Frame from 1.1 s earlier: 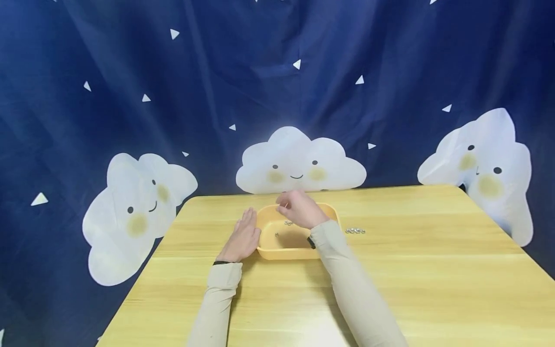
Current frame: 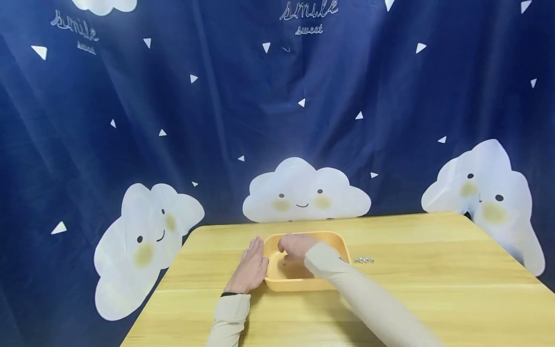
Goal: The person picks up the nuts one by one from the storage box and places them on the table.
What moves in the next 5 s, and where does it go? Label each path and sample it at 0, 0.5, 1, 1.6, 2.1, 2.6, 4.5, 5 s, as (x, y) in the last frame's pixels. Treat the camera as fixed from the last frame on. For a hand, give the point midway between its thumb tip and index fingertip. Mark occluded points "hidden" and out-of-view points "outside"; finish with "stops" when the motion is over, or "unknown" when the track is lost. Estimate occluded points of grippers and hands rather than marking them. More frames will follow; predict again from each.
right hand: (281, 258) (283, 269) (280, 271) (280, 270) (280, 268) (280, 268) (315, 257) unknown

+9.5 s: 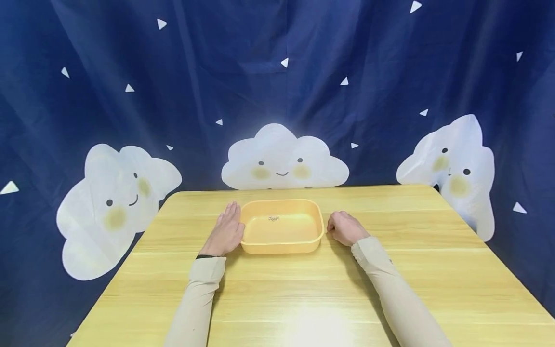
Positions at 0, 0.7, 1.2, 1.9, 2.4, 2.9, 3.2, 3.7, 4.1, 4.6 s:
right hand: (331, 233) (333, 234) (332, 234) (334, 217) (314, 204) (285, 205) (271, 214) (267, 223) (263, 226) (264, 227)

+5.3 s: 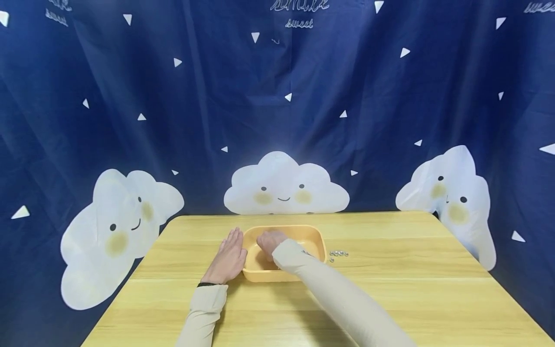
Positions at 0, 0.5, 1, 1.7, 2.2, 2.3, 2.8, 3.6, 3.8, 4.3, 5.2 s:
right hand: (268, 252) (268, 249) (268, 250) (278, 251) (296, 244) (300, 243) (319, 240) (343, 249) (341, 257) (338, 261) (336, 261)

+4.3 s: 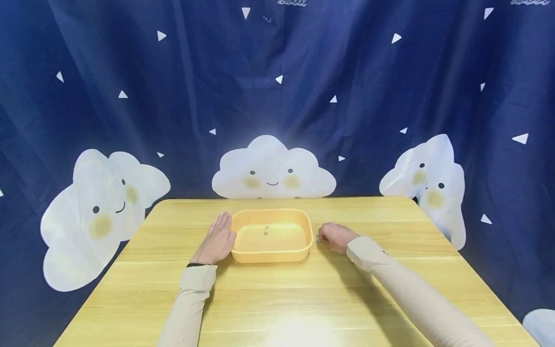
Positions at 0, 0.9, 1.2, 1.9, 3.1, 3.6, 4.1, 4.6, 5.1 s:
right hand: (324, 244) (322, 244) (322, 244) (326, 220) (262, 227) (259, 231) (262, 231) (264, 232) (259, 236)

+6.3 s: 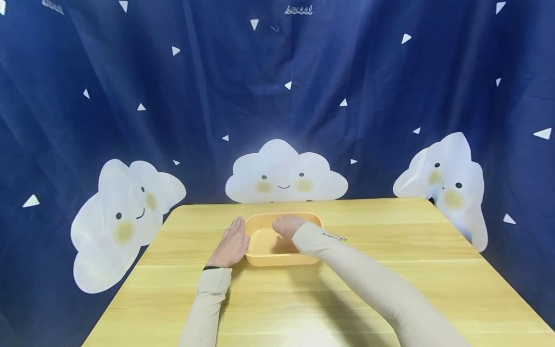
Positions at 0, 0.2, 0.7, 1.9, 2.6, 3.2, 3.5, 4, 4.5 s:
right hand: (284, 235) (290, 233) (305, 229) (341, 228) (348, 243) (348, 245) (347, 244) stops

